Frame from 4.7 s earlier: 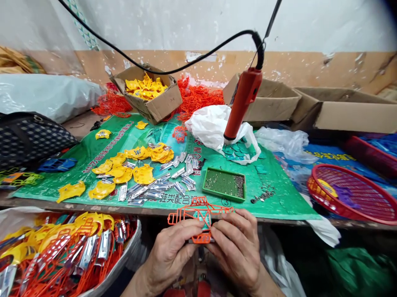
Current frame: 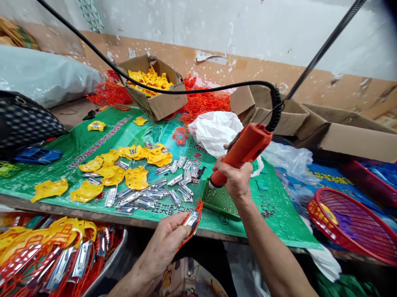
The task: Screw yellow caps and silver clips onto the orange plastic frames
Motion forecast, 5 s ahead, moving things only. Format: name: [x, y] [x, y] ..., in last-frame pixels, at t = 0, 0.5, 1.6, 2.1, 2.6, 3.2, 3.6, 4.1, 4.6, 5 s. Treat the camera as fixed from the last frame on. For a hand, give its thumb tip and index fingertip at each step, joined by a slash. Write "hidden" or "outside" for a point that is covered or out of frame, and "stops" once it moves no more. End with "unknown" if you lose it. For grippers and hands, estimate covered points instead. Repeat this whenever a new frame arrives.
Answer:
red electric screwdriver: [241, 154] [240, 155] [287, 172] [289, 173] [289, 179] [266, 164] [263, 164] [256, 165] [270, 161] [290, 158]
orange plastic frame: [194, 223] [193, 223] [192, 223] [192, 223] [192, 224] [187, 216] [191, 216] [190, 217] [191, 200] [191, 189]
right hand: [217, 163]/[219, 163] [216, 164]/[219, 164] [224, 193]/[235, 159] [219, 193]/[234, 161] [217, 198]/[230, 170] [230, 174]/[235, 176] [227, 175]/[231, 177] [222, 176]/[225, 177] [228, 173]/[234, 174] [240, 172]/[249, 170]

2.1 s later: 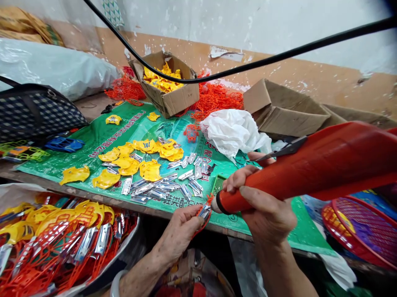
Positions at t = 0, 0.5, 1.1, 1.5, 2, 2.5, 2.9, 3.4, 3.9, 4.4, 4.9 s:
red electric screwdriver: [316, 170] [314, 177] [284, 163] [281, 162] [273, 163] [290, 159] [313, 157] [333, 157] [368, 158] [328, 166] [315, 165]
orange plastic frame: [204, 215] [204, 216] [199, 209] [202, 209] [202, 210] [202, 194] [202, 183] [211, 178] [218, 177] [203, 195] [206, 206]
right hand: [239, 187]/[254, 157] [235, 191]/[248, 166] [245, 171]/[249, 173] [241, 172]/[245, 174] [236, 172]/[239, 173] [243, 169]/[250, 171] [258, 169]/[267, 168] [270, 170]/[281, 165] [286, 170]/[293, 173] [270, 175]/[278, 177] [263, 175]/[271, 176]

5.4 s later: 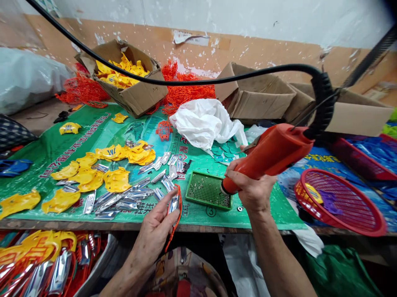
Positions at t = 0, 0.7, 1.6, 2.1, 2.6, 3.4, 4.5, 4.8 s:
red electric screwdriver: [268, 155] [255, 159] [257, 163] [265, 167] [270, 169] [269, 164] [234, 172] [229, 178]
orange plastic frame: [175, 215] [176, 219] [174, 206] [174, 206] [173, 205] [171, 216] [170, 224] [171, 224]
right hand: [227, 171]/[234, 170] [215, 182]/[226, 155] [211, 189]/[224, 153] [207, 193]/[222, 152] [208, 195]/[223, 149] [206, 193]/[221, 157] [173, 210]/[180, 201] [171, 210]/[177, 203]

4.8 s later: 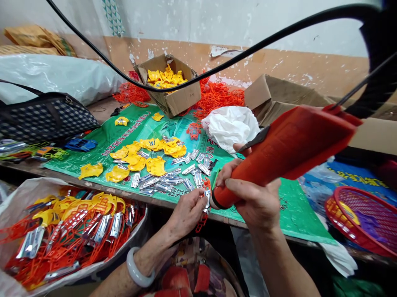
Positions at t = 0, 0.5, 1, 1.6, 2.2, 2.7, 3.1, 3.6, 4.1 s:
red electric screwdriver: [287, 153] [286, 155] [293, 164] [289, 174] [308, 153] [252, 84] stops
orange plastic frame: [204, 205] [204, 205] [205, 204] [204, 205] [200, 200] [197, 216] [186, 210] [171, 200] [163, 199]
left hand: [209, 196]/[211, 201] [207, 196]/[209, 203] [207, 197]/[209, 205] [209, 199]/[210, 205] [202, 191]/[204, 197] [194, 198]/[197, 206] [165, 192]/[193, 187] [165, 196]/[169, 192] [154, 192]/[162, 192]
right hand: [226, 180]/[230, 177] [226, 181]/[229, 179] [222, 186]/[227, 190] [218, 192]/[225, 188] [240, 172]/[253, 163] [213, 191]/[218, 164] [196, 186]/[194, 184] [178, 163]/[177, 164] [177, 162]/[179, 158]

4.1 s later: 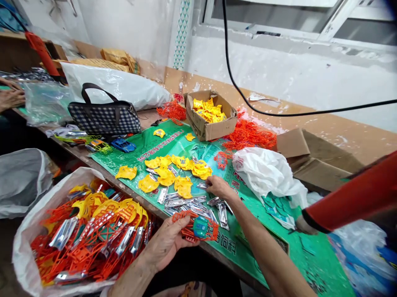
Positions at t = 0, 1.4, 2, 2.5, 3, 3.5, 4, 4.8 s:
orange plastic frame: [197, 228] [225, 239] [242, 237] [247, 247] [247, 247] [244, 244] stops
silver clip: hidden [233, 244] [246, 262] [249, 272] hidden hidden hidden hidden
left hand: [190, 217]/[196, 218] [229, 236]/[236, 234] [234, 260]/[253, 257] [235, 267]/[253, 271] [237, 268]/[251, 266] [238, 266]/[248, 264] [240, 271]/[250, 262] [241, 265]/[239, 272]
right hand: [204, 186]/[205, 182] [238, 251]/[236, 243] [250, 264]/[251, 263] [255, 277]/[253, 277] [250, 273]/[255, 275] [249, 271]/[253, 272] [250, 272]/[255, 273] [252, 273]/[246, 256]

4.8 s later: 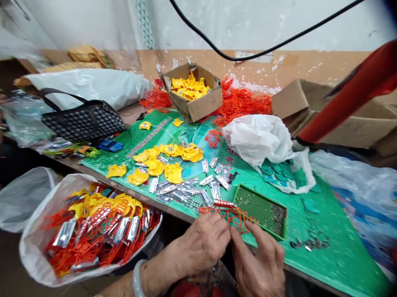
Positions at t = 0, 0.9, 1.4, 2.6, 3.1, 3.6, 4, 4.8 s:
red electric screwdriver: [350, 95] [350, 95] [350, 95] [350, 95] [350, 95] [350, 95] [311, 130] [288, 164]
orange plastic frame: [228, 216] [234, 223] [231, 224] [229, 243] [232, 249] [217, 239] [209, 228] [216, 226]
silver clip: hidden hidden hidden [235, 257] [235, 256] [220, 235] [213, 220] [220, 218]
left hand: [225, 236]/[225, 242] [218, 231]/[230, 234] [218, 231]/[230, 239] [223, 268]/[235, 274] [229, 276]/[235, 279] [217, 257]/[213, 252] [220, 238]/[224, 237] [225, 231]/[232, 229]
right hand: [237, 241]/[228, 228] [244, 246]/[240, 244] [243, 246]/[238, 241] [229, 257]/[239, 263] [230, 254]/[237, 258] [325, 153]/[394, 118] [287, 132]/[299, 120] [253, 170]/[257, 172]

